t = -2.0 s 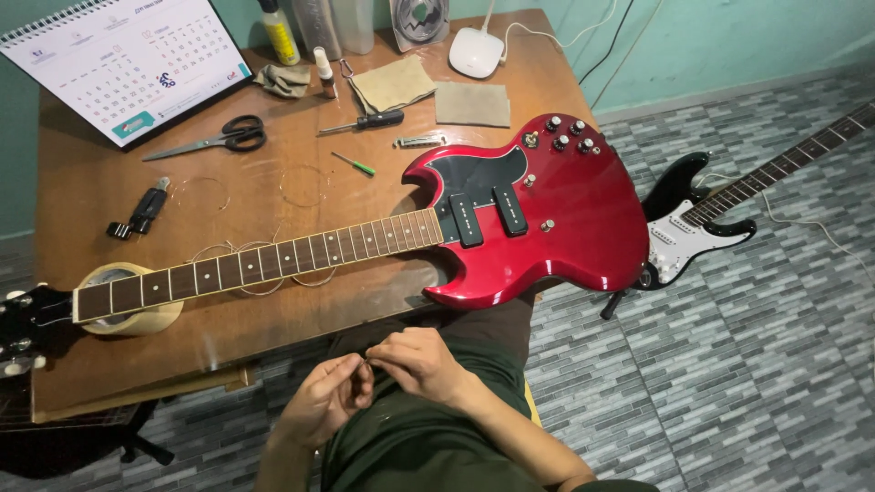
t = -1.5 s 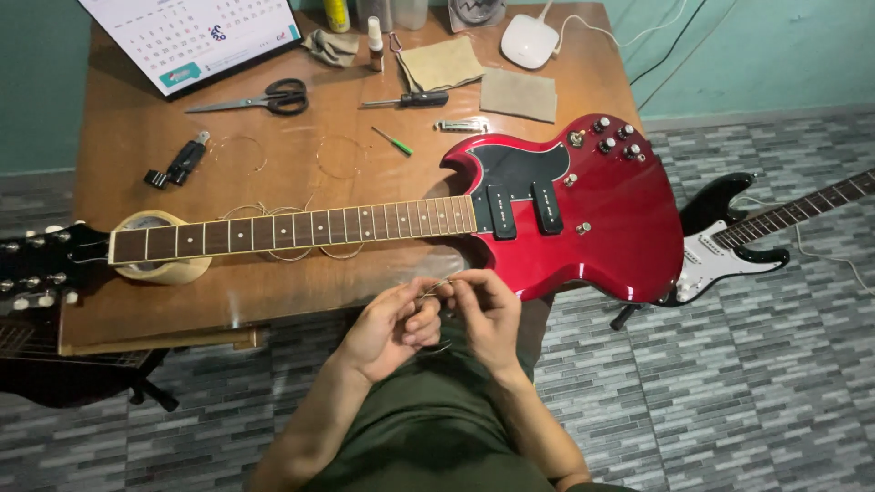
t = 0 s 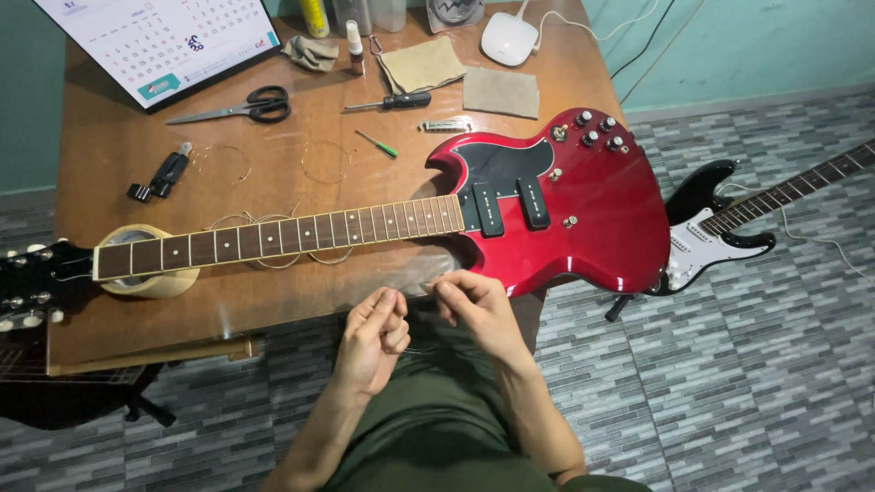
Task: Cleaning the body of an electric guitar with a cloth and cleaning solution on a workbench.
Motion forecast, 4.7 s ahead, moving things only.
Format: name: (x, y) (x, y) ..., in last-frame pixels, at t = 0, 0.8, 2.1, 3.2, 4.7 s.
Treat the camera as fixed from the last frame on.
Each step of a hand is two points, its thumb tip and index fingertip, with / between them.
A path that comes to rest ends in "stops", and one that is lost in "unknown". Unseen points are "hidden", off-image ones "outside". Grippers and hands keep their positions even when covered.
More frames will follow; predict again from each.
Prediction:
coiled guitar string: (417, 314) (424, 310) (425, 310) (429, 306) (429, 298)
left hand: (392, 292)/(401, 312) (402, 296)/(420, 309) (404, 292)/(421, 300) (384, 290)/(405, 306) (405, 274)/(420, 287)
right hand: (441, 284)/(430, 286) (436, 284)/(433, 274) (444, 290)/(442, 282) (467, 290)/(473, 266) (446, 285)/(437, 276)

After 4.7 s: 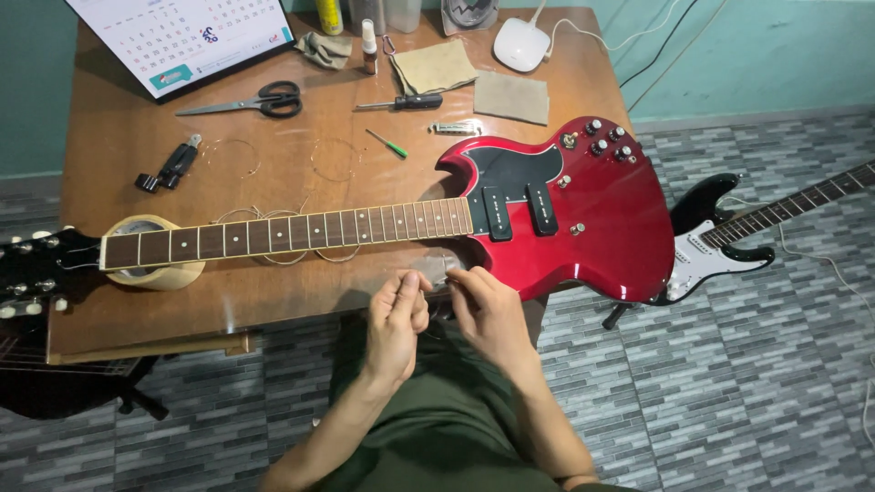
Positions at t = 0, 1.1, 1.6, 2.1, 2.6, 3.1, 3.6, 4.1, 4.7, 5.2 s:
coiled guitar string: (435, 298) (448, 306) (449, 302) (449, 301) (435, 277) (435, 293) (435, 294) (439, 294) (442, 296) (437, 301)
left hand: (411, 274)/(426, 287) (426, 292)/(445, 304) (447, 282)/(448, 280) (447, 280)/(448, 277) (371, 251)/(381, 271) (412, 269)/(417, 292) (435, 282)/(435, 277) (442, 282)/(438, 279) (439, 282)/(440, 273) (436, 293)/(445, 296)
right hand: (452, 286)/(444, 276) (475, 281)/(472, 281) (468, 290)/(468, 286) (457, 297)/(460, 292) (538, 265)/(540, 262) (444, 268)/(439, 264) (441, 275)/(435, 272) (445, 279)/(441, 272) (460, 276)/(453, 270) (459, 279)/(448, 287)

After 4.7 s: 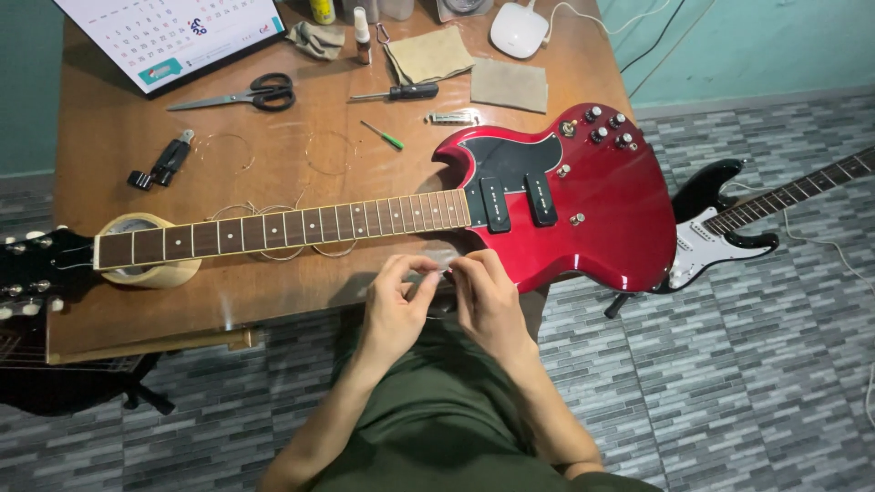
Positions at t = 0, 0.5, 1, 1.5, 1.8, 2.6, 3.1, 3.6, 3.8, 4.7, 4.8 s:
left hand: (437, 277)/(438, 267) (434, 288)/(443, 292) (439, 268)/(441, 284) (435, 273)/(447, 262) (432, 281)/(445, 272) (407, 266)/(408, 267) (429, 274)/(434, 266) (418, 273)/(432, 274) (427, 269)/(438, 271) (373, 261)/(396, 272) (371, 259)/(393, 267)
right hand: (459, 270)/(451, 265) (457, 274)/(446, 282) (450, 273)/(446, 268) (457, 266)/(451, 263) (451, 273)/(440, 276) (453, 269)/(441, 272) (452, 267)/(439, 259) (465, 263)/(451, 264) (451, 271)/(444, 291) (501, 253)/(478, 282) (502, 255)/(480, 283)

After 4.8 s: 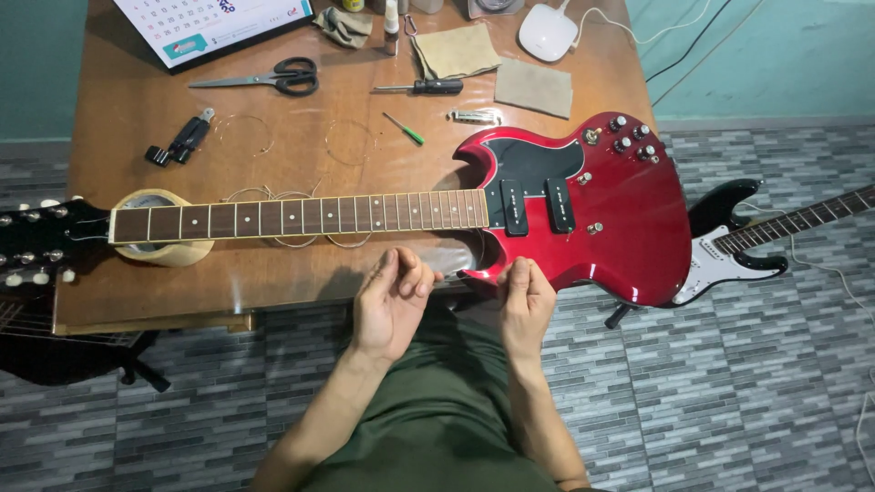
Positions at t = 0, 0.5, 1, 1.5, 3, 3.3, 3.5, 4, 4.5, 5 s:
coiled guitar string: (462, 282) (524, 271) (526, 267) (466, 277) (447, 318) (442, 316) (443, 311) (447, 308) (465, 300) (442, 297)
left hand: (389, 253)/(411, 263) (383, 252)/(414, 239) (384, 249)/(416, 236) (395, 251)/(426, 252) (437, 277)/(461, 274) (435, 291)/(447, 282) (438, 289)/(449, 278) (447, 278)/(453, 268) (434, 271)/(456, 285) (405, 252)/(432, 267)
right hand: (521, 258)/(495, 285) (535, 261)/(505, 284) (538, 259)/(509, 281) (502, 254)/(522, 237) (462, 286)/(456, 276) (460, 293)/(456, 293) (463, 286)/(458, 287) (473, 276)/(464, 274) (497, 265)/(490, 261) (467, 274)/(470, 259)

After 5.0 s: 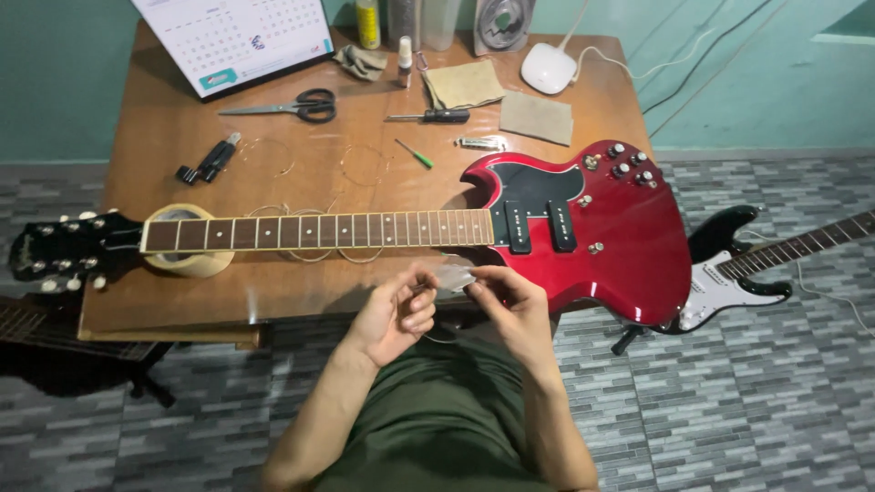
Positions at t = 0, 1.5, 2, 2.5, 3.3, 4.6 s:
coiled guitar string: (446, 309) (429, 169) (434, 181) (407, 185) (402, 183) (462, 181)
thin coiled guitar string: (364, 165) (364, 165) (363, 162) (344, 155) stops
left hand: (412, 266)/(437, 280) (426, 327)/(430, 313) (389, 184)/(377, 137) (346, 154)/(345, 140) (279, 183)/(273, 163) (280, 177)/(276, 162)
right hand: (470, 287)/(472, 272) (446, 158)/(444, 157) (452, 165)/(448, 166) (426, 177)/(424, 184) (422, 184)/(430, 183) (473, 164)/(475, 159)

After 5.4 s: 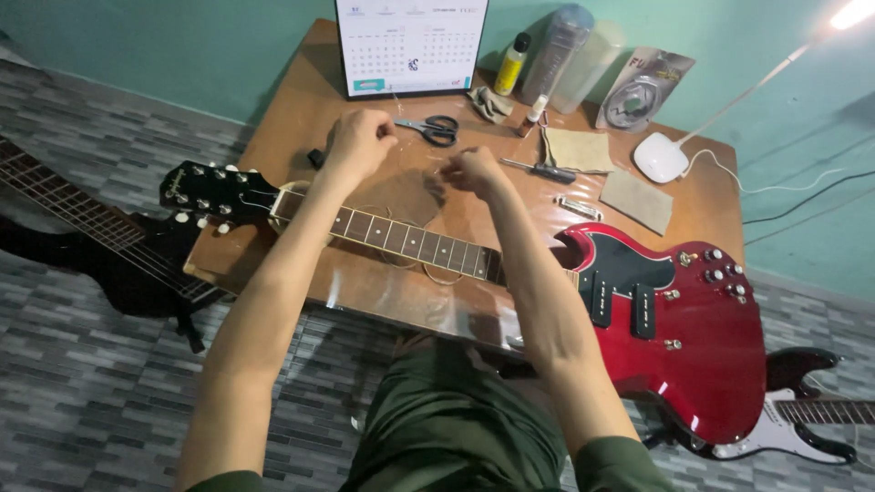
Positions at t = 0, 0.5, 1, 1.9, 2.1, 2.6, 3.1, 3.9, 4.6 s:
coiled guitar string: (536, 216) (528, 205) (507, 215) (507, 199) (501, 192) stops
thin coiled guitar string: (383, 126) (390, 161) (402, 159) (394, 152) stops
small green screwdriver: (515, 196) (515, 196) (515, 196) (541, 172) (530, 170) stops
left hand: (392, 140)/(392, 136) (461, 195)/(465, 186) (393, 183)/(394, 173) (442, 182)/(446, 161) (473, 227)/(478, 207) (416, 362)/(405, 375) (501, 309)/(492, 317) (445, 285)/(444, 301) (464, 284)/(455, 301)
right hand: (450, 158)/(453, 160) (563, 185)/(562, 191) (532, 211)/(529, 211) (518, 199)/(531, 198) (520, 189)/(527, 205) (430, 396)/(443, 403) (524, 385)/(526, 386) (573, 221)/(575, 230) (527, 115)/(536, 113)

